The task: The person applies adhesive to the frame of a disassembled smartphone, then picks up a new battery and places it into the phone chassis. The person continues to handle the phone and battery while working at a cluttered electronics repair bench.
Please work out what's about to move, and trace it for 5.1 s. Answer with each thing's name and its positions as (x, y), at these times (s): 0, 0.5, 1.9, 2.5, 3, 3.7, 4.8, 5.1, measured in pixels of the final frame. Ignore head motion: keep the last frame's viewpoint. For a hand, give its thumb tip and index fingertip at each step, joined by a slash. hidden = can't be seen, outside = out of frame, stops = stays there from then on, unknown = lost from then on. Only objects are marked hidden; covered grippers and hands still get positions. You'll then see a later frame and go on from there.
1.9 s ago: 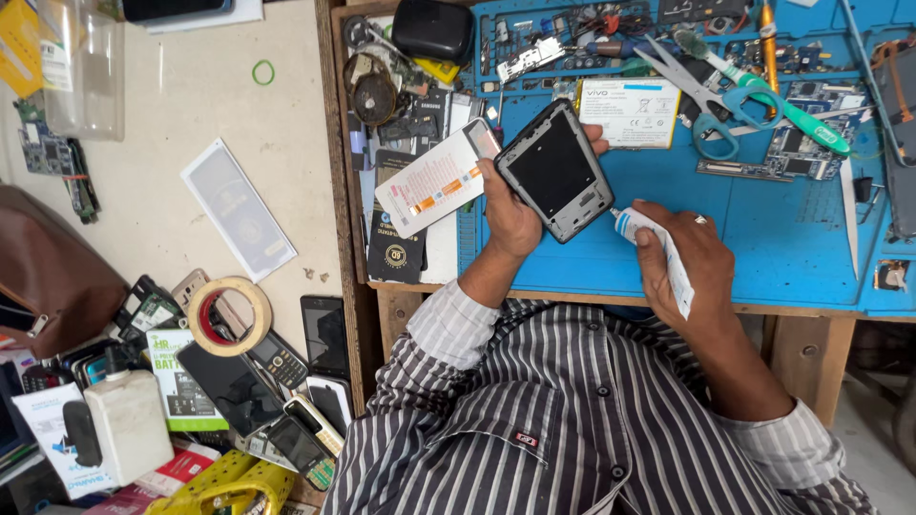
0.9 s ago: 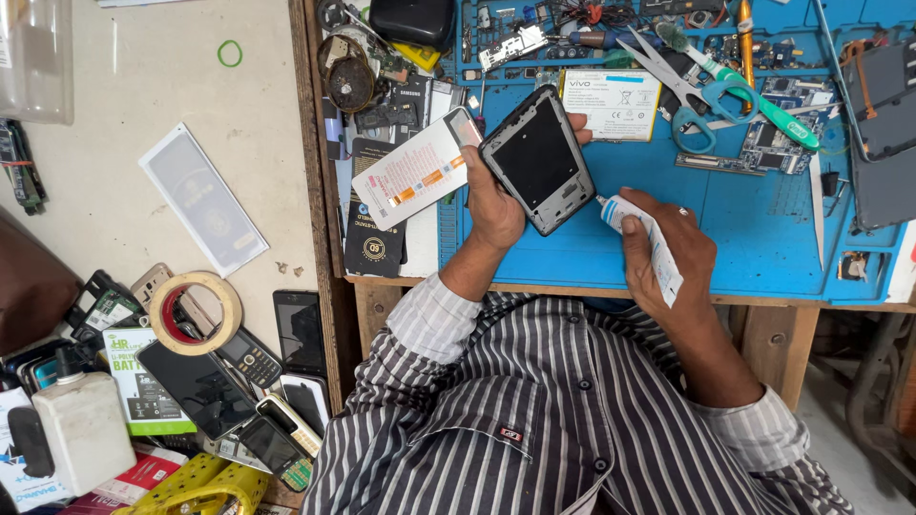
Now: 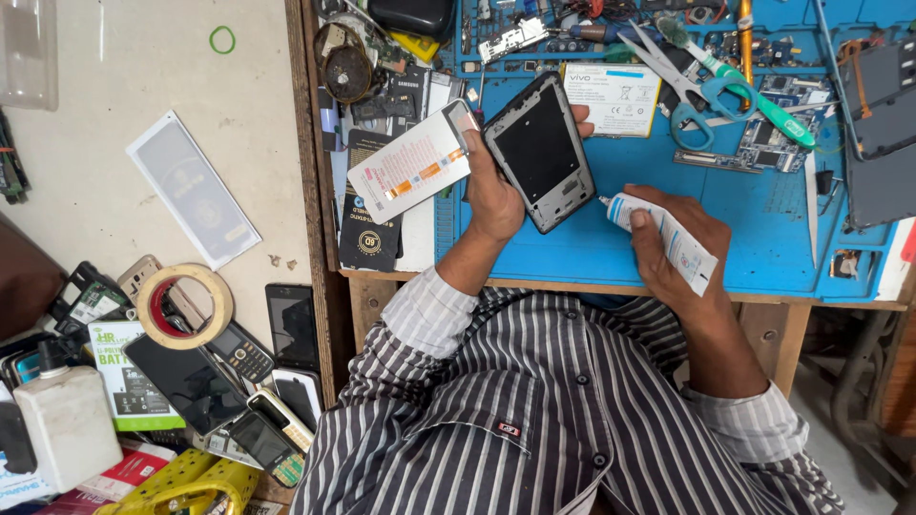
black and silver smartphone frame: (540, 153) (541, 153) (584, 195) (586, 195) (588, 196) (587, 196) (571, 192) (570, 199)
white and blue adhesive tube: (663, 237) (654, 239) (692, 171) (668, 180) (666, 179) (661, 179) (710, 171) outside
left hand: (468, 135)/(560, 98) (470, 139)/(564, 101) (523, 135)/(614, 131) (527, 143)/(597, 139) (529, 141)/(599, 137) (526, 139)/(601, 135) (499, 145)/(596, 128) (502, 145)/(592, 127)
right hand: (635, 205)/(633, 188) (624, 208)/(624, 193) (661, 146)/(645, 112) (642, 151)/(634, 115) (640, 152)/(634, 113) (638, 149)/(634, 114) (692, 144)/(684, 110) outside

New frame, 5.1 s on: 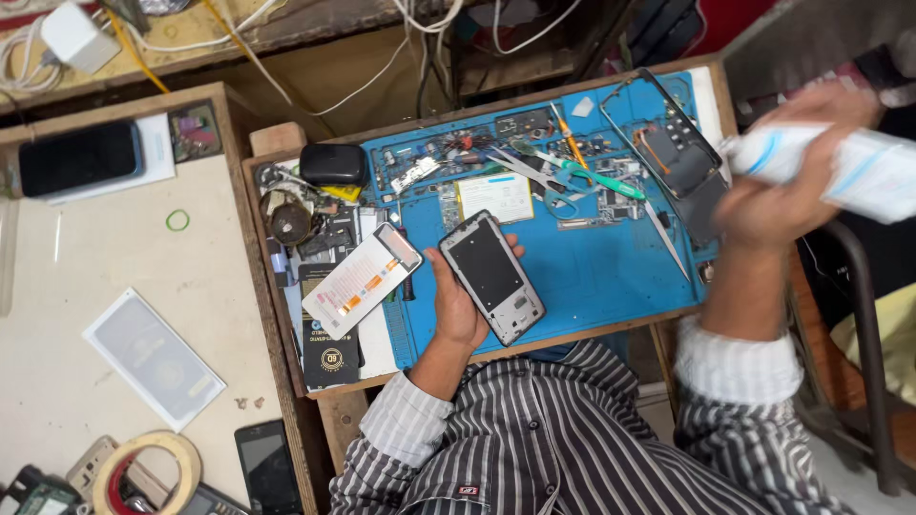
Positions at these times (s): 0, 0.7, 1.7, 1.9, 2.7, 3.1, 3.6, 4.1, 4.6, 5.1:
white and blue adhesive tube: (827, 164) hidden hidden (606, 214) (547, 230) (544, 229) (542, 230) (548, 227) stops
right hand: (827, 143)/(820, 112) (897, 122)/(868, 125) (797, 150)/(769, 118) (574, 206)/(559, 180) (512, 214)/(507, 200) (510, 216)/(505, 202) (515, 213)/(510, 202) stops

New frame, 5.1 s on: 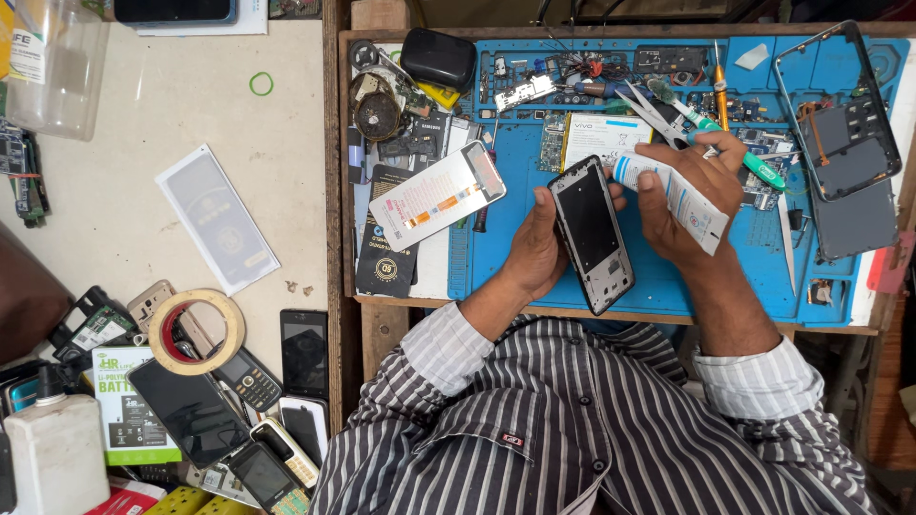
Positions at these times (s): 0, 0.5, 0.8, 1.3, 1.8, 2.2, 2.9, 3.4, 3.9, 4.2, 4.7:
white and blue adhesive tube: (674, 197) (671, 199) (670, 199) (666, 202) (658, 206) (646, 215) (643, 233) (645, 240) (649, 252) (652, 264) (655, 275)
right hand: (641, 167)/(638, 150) (635, 168)/(633, 152) (635, 170)/(633, 154) (635, 172)/(632, 158) (636, 176)/(633, 164) (635, 182)/(630, 172) (637, 201)/(629, 186) (641, 211)/(634, 193) (641, 222)/(637, 204) (643, 233)/(641, 215) (648, 243)/(645, 227)

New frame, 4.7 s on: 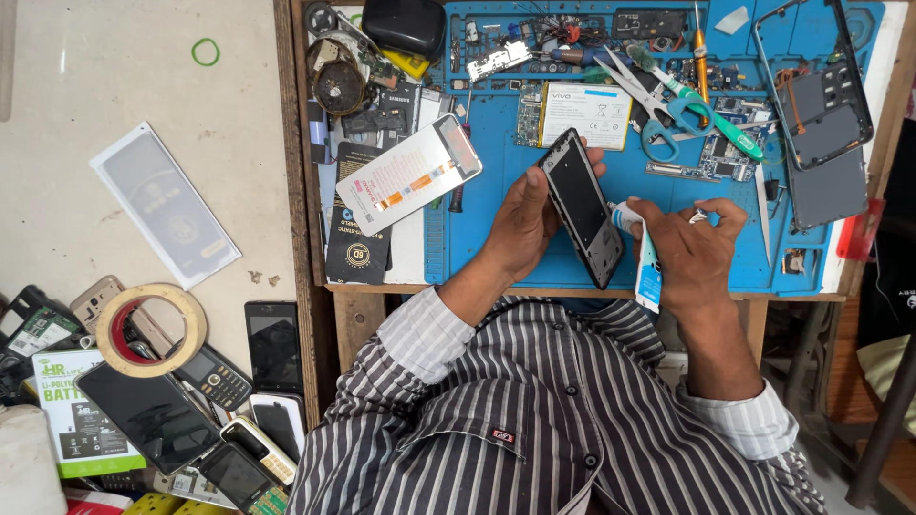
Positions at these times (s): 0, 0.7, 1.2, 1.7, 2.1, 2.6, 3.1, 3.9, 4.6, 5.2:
black and silver smartphone frame: (581, 209) (576, 208) (574, 206) (576, 204) (576, 206) (575, 207) (575, 206) (574, 205) (573, 204) (545, 201)
white and blue adhesive tube: (643, 252) (650, 272) (661, 281) (690, 259) (679, 265) (676, 269) (678, 266) (671, 274) (672, 280) (824, 270)
left hand: (530, 173)/(582, 145) (524, 171)/(576, 144) (521, 173)/(573, 143) (523, 167)/(572, 142) (522, 171)/(572, 144) (522, 172)/(573, 145) (522, 170)/(572, 143) (520, 170)/(570, 143) (519, 168)/(569, 143) (480, 154)/(557, 133)
right hand: (635, 218)/(632, 202) (639, 240)/(636, 226) (652, 248)/(644, 238) (660, 229)/(661, 217) (645, 234)/(649, 224) (640, 237)/(644, 226) (641, 237)/(647, 225) (638, 241)/(645, 228) (640, 249)/(644, 238) (817, 263)/(783, 245)

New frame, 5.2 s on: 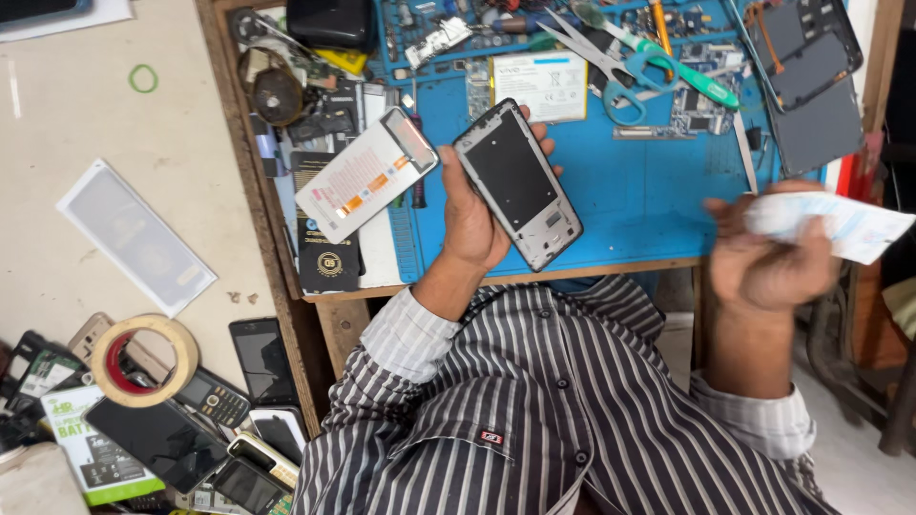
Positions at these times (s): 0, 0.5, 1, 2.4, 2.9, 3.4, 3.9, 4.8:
black and silver smartphone frame: (518, 185) (486, 176) (492, 156) (474, 160) (470, 152) (475, 158) (476, 162) (459, 171)
white and blue adhesive tube: (827, 225) (808, 214) (721, 232) (736, 207) (741, 224) (751, 211) (741, 218) (721, 219)
left hand: (442, 146)/(524, 111) (382, 141)/(488, 89) (369, 121)/(481, 55) (331, 107)/(480, 68) (318, 106)/(472, 62) (319, 107)/(484, 53) (317, 111)/(484, 51) (296, 114)/(472, 60)
right hand: (820, 218)/(782, 201) (791, 216)/(766, 201) (657, 211)/(672, 181) (746, 218)/(687, 195) (727, 238)/(693, 195) (723, 210)/(711, 181) (703, 213)/(698, 183) (684, 210)/(675, 187)

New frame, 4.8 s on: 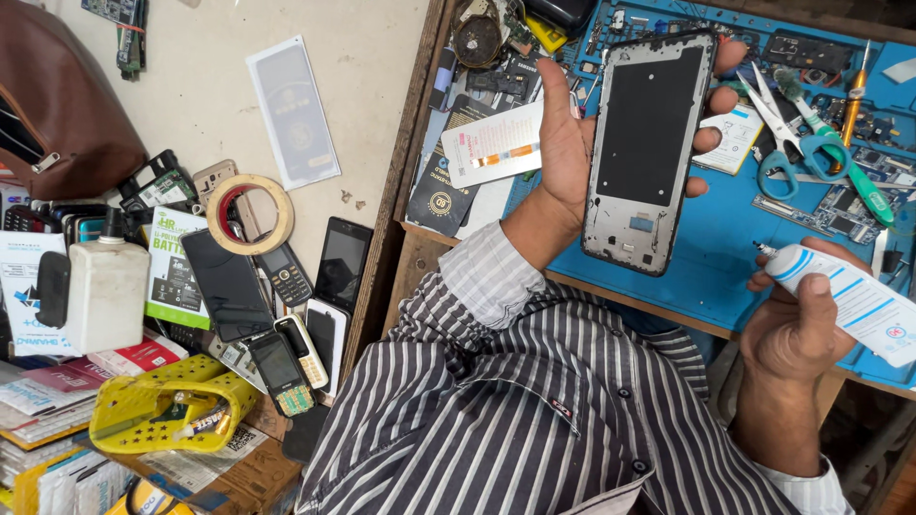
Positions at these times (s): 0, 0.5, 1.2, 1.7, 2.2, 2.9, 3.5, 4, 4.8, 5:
black and silver smartphone frame: (646, 152) (649, 129) (650, 118) (647, 122) (667, 165) (649, 240) (662, 236) (643, 238) stops
white and blue adhesive tube: (847, 300) (824, 341) (795, 332) (878, 304) (893, 314) outside (800, 264) (592, 189) (610, 186) (628, 165)
left hand: (532, 51)/(713, 59) (508, 96)/(693, 36) (526, 81)/(675, 18) (537, 84)/(668, 18) (592, 78)/(740, 72) (740, 188)/(727, 175) (726, 300)/(734, 217) (611, 231)/(625, 192) (642, 219)/(643, 172) (658, 200)/(661, 142)
right hand: (813, 279)/(807, 258) (775, 304)/(798, 271) (750, 297)/(769, 264) (847, 277)/(830, 255) (861, 280)/(850, 257) outside/(911, 286) (860, 294)/(783, 333) (766, 315)/(767, 291) (874, 258)/(898, 251) (877, 248)/(905, 242)

